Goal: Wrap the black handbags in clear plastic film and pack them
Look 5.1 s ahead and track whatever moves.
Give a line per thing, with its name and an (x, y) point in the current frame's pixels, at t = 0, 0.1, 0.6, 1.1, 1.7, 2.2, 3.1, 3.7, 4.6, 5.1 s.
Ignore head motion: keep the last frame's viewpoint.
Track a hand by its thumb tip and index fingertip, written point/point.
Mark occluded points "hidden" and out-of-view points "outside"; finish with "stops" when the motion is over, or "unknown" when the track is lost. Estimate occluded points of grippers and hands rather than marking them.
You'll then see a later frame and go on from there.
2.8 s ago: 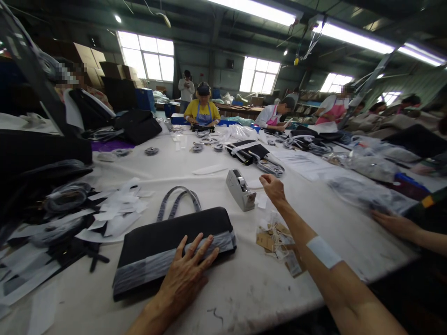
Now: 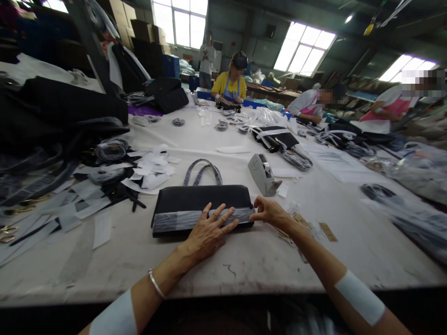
black handbag: (201, 207) (202, 207) (201, 206) (207, 210) (210, 213) (212, 224) (211, 254) (216, 220) (214, 231) (215, 232)
left hand: (226, 241)/(239, 222) (225, 239)/(239, 222) (225, 238)/(238, 221) (204, 204)/(207, 189) (190, 197)/(185, 194) (197, 192)/(191, 195) (191, 179)/(192, 178) (187, 161)/(185, 161) (186, 207)/(182, 211) (204, 223)/(205, 208)
right hand: (251, 219)/(256, 209) (256, 217)/(259, 210) (256, 212)/(258, 213) (241, 203)/(245, 191) (241, 198)/(247, 183) (222, 179)/(225, 177) (243, 237)/(237, 219) (226, 205)/(232, 203) (210, 224)/(208, 208) (205, 233)/(202, 212)

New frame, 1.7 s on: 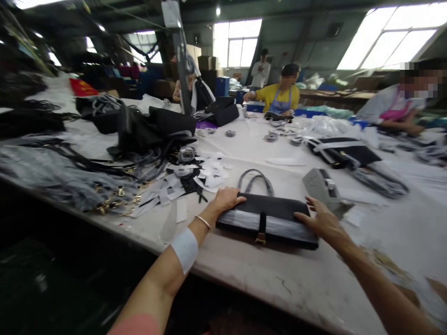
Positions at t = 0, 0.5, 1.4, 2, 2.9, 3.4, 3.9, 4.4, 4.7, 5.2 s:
black handbag: (267, 219) (270, 229) (267, 258) (274, 227) (272, 236) (273, 237) (272, 234) (268, 236) (268, 235) (265, 230)
left hand: (250, 199)/(244, 195) (256, 195)/(250, 197) (249, 183)/(250, 182) (249, 166)/(245, 166) (244, 206)/(241, 209) (263, 226)/(263, 212) (260, 222)/(262, 212) (285, 201)/(287, 199) (278, 201)/(280, 199) (274, 189)/(279, 189)
right hand: (303, 212)/(310, 198) (282, 188)/(284, 186) (311, 250)/(300, 231) (286, 214)/(292, 215) (269, 227)/(267, 212) (263, 234)/(260, 214) (265, 224)/(262, 209) (266, 225)/(262, 211) (271, 221)/(269, 212) (271, 219)/(274, 209)

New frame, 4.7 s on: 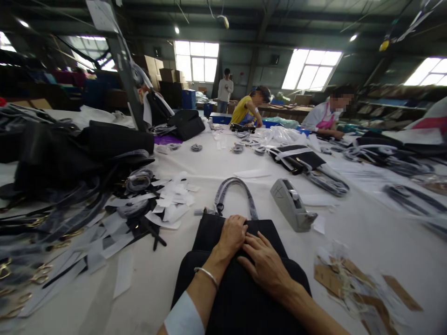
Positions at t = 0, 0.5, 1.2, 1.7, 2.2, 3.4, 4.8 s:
black handbag: (239, 277) (235, 272) (239, 274) (239, 277) (238, 275) (234, 238) (253, 259)
white foam strip: (318, 200) (318, 200) (318, 200) (318, 200) (318, 200) (307, 198) (288, 218)
left hand: (245, 225)/(247, 221) (240, 212)/(245, 210) (228, 197)/(230, 197) (238, 221)/(239, 219) (276, 226)/(276, 227) (289, 256)/(287, 253) (290, 249)/(293, 256)
right hand: (241, 257)/(237, 244) (240, 253)/(242, 237) (242, 254)/(243, 239) (241, 253)/(242, 239) (251, 250)/(249, 253) (309, 199)/(307, 195) (288, 256)/(277, 222)

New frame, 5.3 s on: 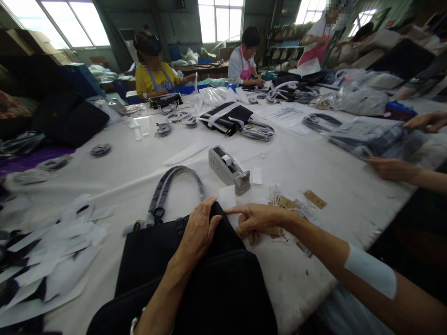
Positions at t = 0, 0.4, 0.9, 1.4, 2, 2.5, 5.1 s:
black handbag: (189, 284) (184, 284) (183, 281) (181, 277) (187, 263) (186, 262) hidden
white foam strip: (228, 198) (221, 202) (219, 204) (219, 212) (208, 203) (207, 202) hidden
left hand: (217, 215)/(217, 201) (215, 211)/(210, 212) (210, 207)/(206, 210) (217, 212)/(215, 207) (200, 202)/(200, 205) (200, 201)/(199, 204) unknown
right hand: (237, 233)/(222, 212) (226, 220)/(222, 190) (237, 219)/(235, 199) (240, 252)/(251, 259) (241, 240)/(240, 234) (247, 250)/(248, 241) unknown

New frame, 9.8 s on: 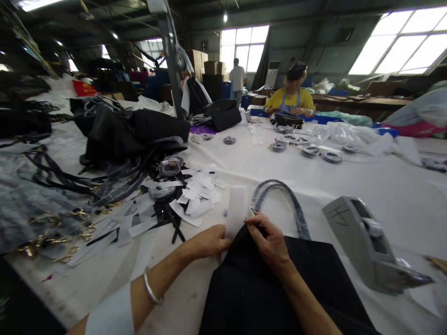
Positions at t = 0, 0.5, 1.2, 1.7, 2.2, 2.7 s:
black handbag: (276, 288) (282, 294) (283, 298) stops
white foam strip: (236, 210) (231, 217) stops
left hand: (231, 243)/(234, 246) (224, 259)/(217, 255) (224, 291)/(217, 289) (224, 288)/(212, 287) (225, 293)/(218, 288) (229, 292)/(230, 304)
right hand: (250, 224)/(246, 223) (250, 221)/(246, 219) (238, 231)/(235, 227) (239, 230)/(238, 231) (241, 232)/(238, 230) (244, 230)/(244, 234)

